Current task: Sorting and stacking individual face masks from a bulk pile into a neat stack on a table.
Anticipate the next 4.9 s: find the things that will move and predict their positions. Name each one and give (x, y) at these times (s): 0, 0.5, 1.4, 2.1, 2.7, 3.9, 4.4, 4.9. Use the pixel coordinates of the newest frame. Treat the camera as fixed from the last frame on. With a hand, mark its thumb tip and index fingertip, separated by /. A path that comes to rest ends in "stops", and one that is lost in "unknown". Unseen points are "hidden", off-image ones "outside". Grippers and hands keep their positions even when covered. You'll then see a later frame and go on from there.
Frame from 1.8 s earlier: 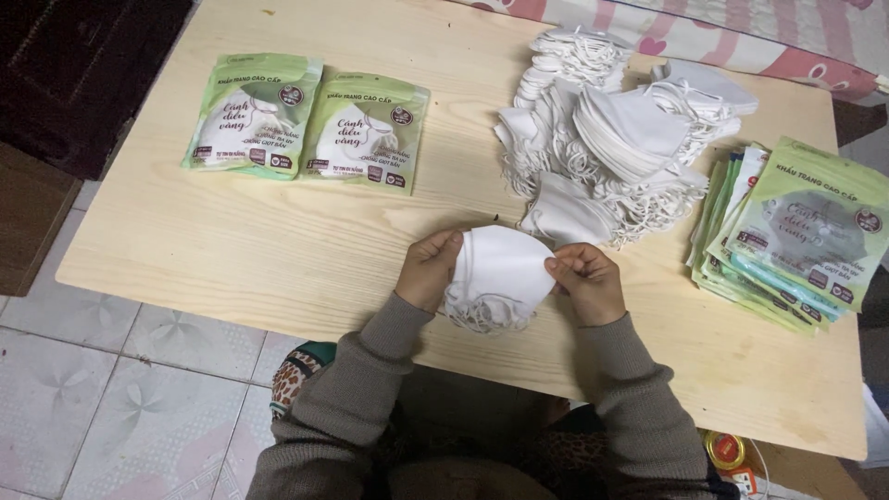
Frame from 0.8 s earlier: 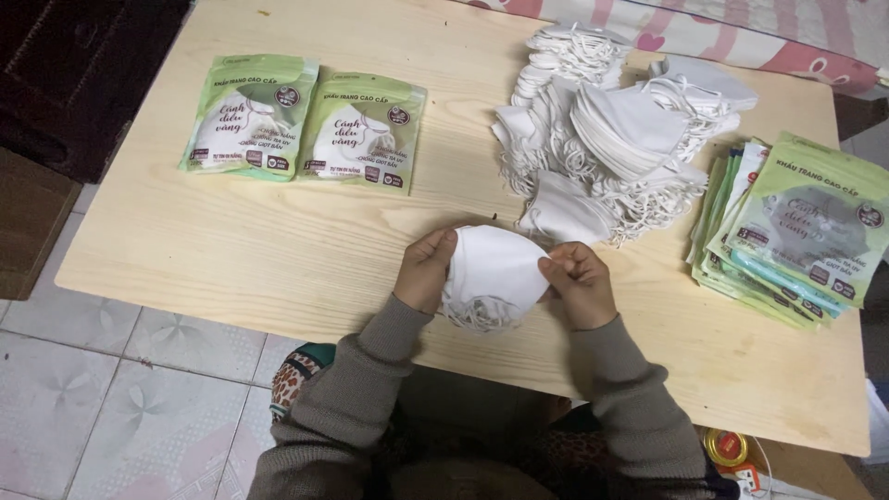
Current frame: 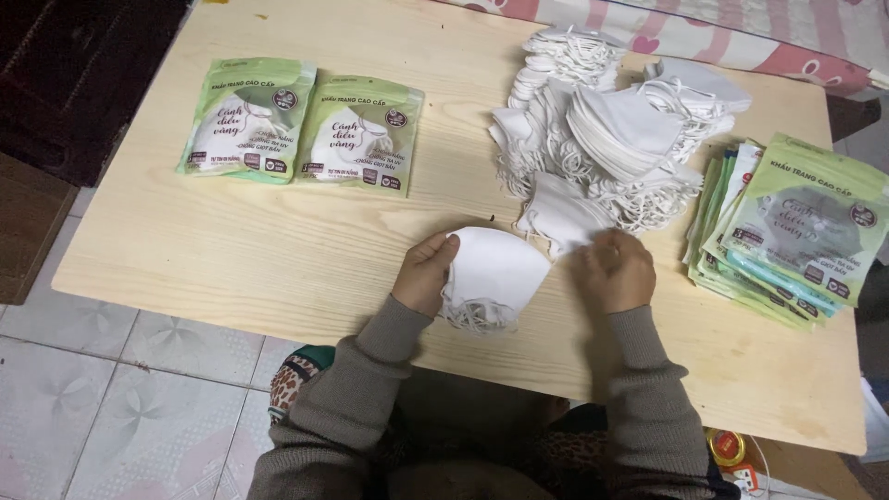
white face mask: (565, 212) (563, 220) (498, 274) hidden hidden hidden hidden hidden
white face mask: hidden hidden (559, 210) (562, 215) (507, 276) hidden hidden hidden
white face mask: hidden hidden hidden hidden (562, 212) (565, 225) (501, 276) hidden
left hand: (455, 237)/(468, 230) (458, 239)/(472, 238) (463, 244)/(472, 247) (467, 243)/(475, 244) (462, 233)/(476, 241) (471, 250)/(477, 250) (469, 246)/(469, 264) (464, 254)/(460, 266)
right hand: (584, 247)/(599, 238) (589, 238)/(596, 233) (540, 257)/(544, 256) (586, 235)/(589, 234) (538, 267)/(541, 266) (609, 243)/(610, 238) (548, 257)/(550, 251) (584, 233)/(619, 221)

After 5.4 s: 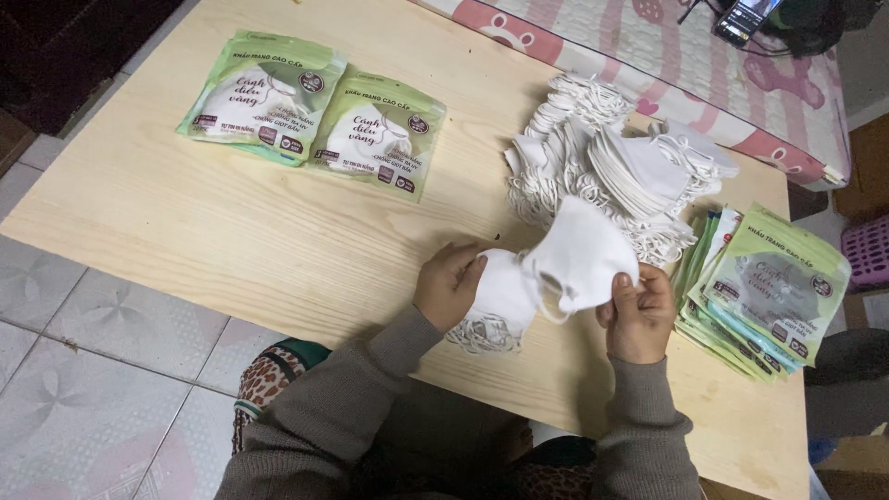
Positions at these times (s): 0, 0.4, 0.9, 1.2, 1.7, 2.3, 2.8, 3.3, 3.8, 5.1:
stack of white face masks: (496, 301) (498, 304) (500, 300) (499, 301) (492, 304) (561, 255) stops
small bunch of white face masks: (579, 256) (516, 281) (510, 286) (506, 288) (468, 235) (479, 260) (483, 279) (484, 279) (485, 288) (494, 295)
white face mask: hidden hidden hidden hidden hidden hidden hidden (566, 253) (510, 295) hidden
left hand: (488, 249)/(494, 249) (472, 249)/(483, 269) (474, 243)/(489, 259) (489, 250)/(499, 256) (423, 207)/(433, 200) (445, 223)/(456, 219) (470, 242)/(480, 252) (469, 245)/(481, 252) (480, 244)/(487, 260) (479, 257)/(474, 278)
right hand: (625, 276)/(629, 268) (554, 284)/(552, 277) (548, 288)/(548, 272) (544, 288)/(542, 272) (490, 303)/(517, 261) (570, 267)/(605, 241) (573, 270)/(587, 257) (572, 271)/(586, 266) (523, 300)/(533, 275) (569, 274)/(605, 249)

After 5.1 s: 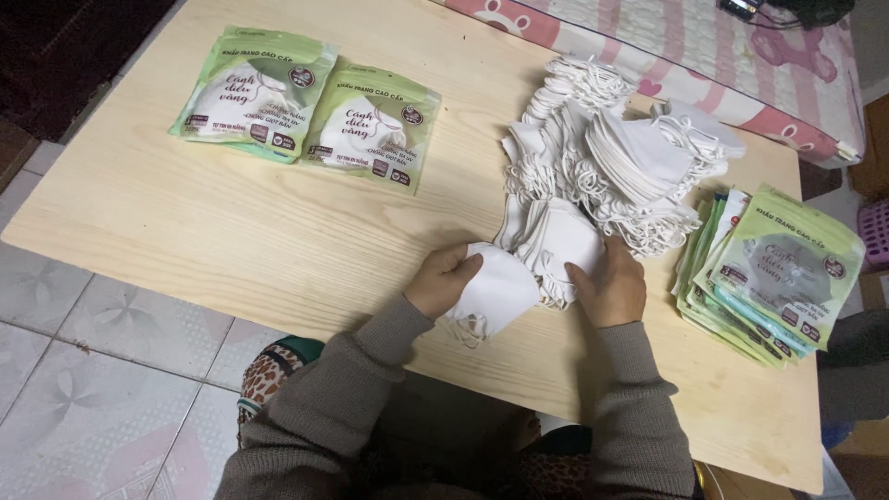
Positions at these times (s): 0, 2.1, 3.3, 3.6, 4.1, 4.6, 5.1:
small bunch of white face masks: (492, 289) (492, 290) (474, 293) (471, 287) (490, 290) (489, 288) (482, 287)
white face mask: hidden hidden (563, 247) (549, 278) (495, 288) hidden hidden
left hand: (476, 251)/(471, 272) (481, 251)/(492, 255) (447, 261)/(456, 264) (450, 257)/(458, 257) (478, 251)/(485, 250) (472, 253)/(478, 252) (460, 254)/(466, 253)
right hand: (569, 265)/(605, 239) (594, 440)/(578, 421) (595, 258)/(597, 254) (585, 265)/(591, 260) (522, 275)/(528, 271) (570, 263)/(601, 238) (595, 253)/(605, 250)

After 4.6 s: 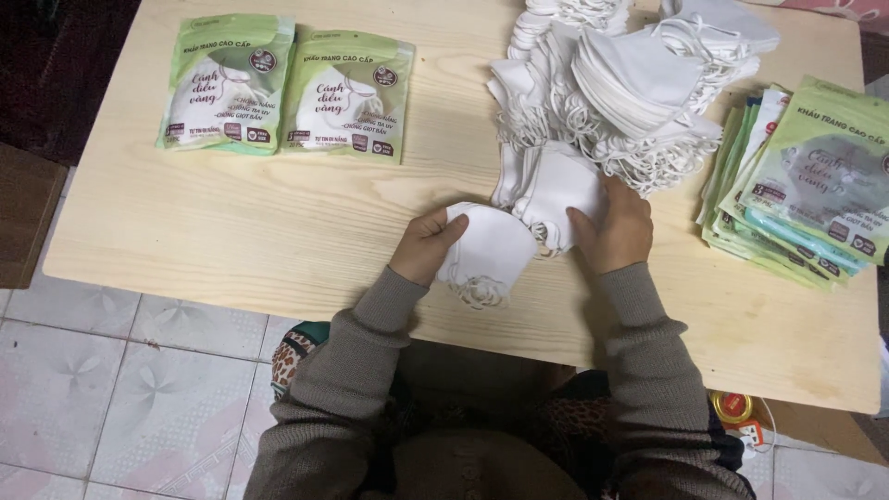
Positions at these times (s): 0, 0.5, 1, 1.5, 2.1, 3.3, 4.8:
white face mask: (565, 190) (565, 205) (497, 251) hidden hidden hidden hidden
white face mask: hidden hidden hidden (560, 189) (560, 190) (496, 246) hidden
white face mask: hidden hidden hidden hidden hidden (573, 185) (554, 211)
right hand: (574, 210)/(607, 177) (594, 201)/(604, 196) (514, 235)/(522, 233) (560, 204)/(569, 199) (572, 202)/(595, 192) (521, 228)/(526, 227) (573, 203)/(580, 199)

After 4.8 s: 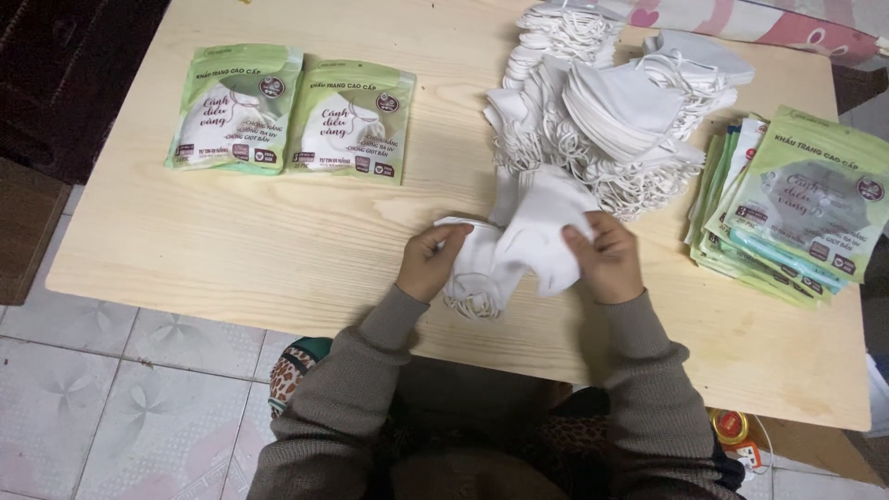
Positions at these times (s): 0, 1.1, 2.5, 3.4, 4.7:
white face mask: (546, 229) (487, 265) hidden hidden hidden
white face mask: hidden (555, 210) (495, 264) (493, 268) hidden
right hand: (564, 222)/(571, 218) (565, 230)/(596, 200) (520, 249)/(531, 243) (517, 252)/(526, 246) (578, 214)/(587, 209)

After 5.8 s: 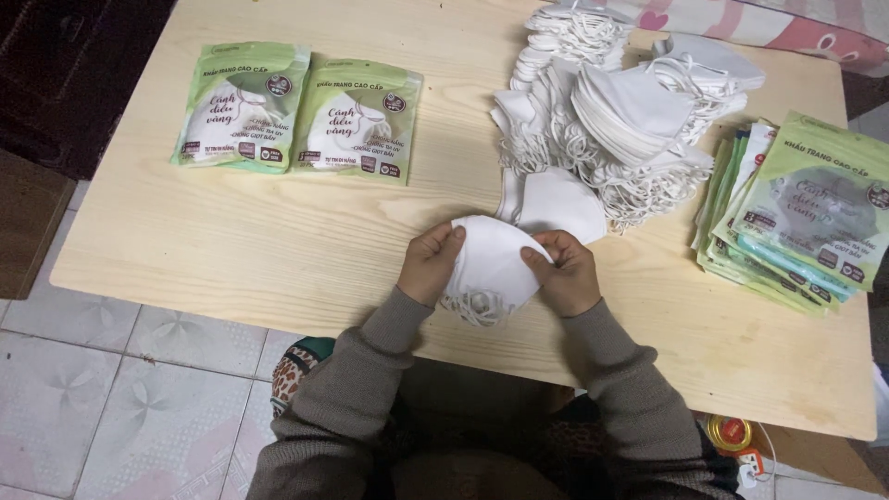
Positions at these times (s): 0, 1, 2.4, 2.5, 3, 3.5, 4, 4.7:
white face mask: hidden (563, 203) (510, 251) (500, 256) (493, 261) hidden hidden hidden
right hand: (525, 251)/(532, 242) (534, 246)/(533, 242) (544, 239)/(548, 238) (535, 246)/(539, 247) (554, 228)/(567, 220) (569, 230)/(595, 206) (561, 237)/(591, 210) (576, 221)/(585, 220)

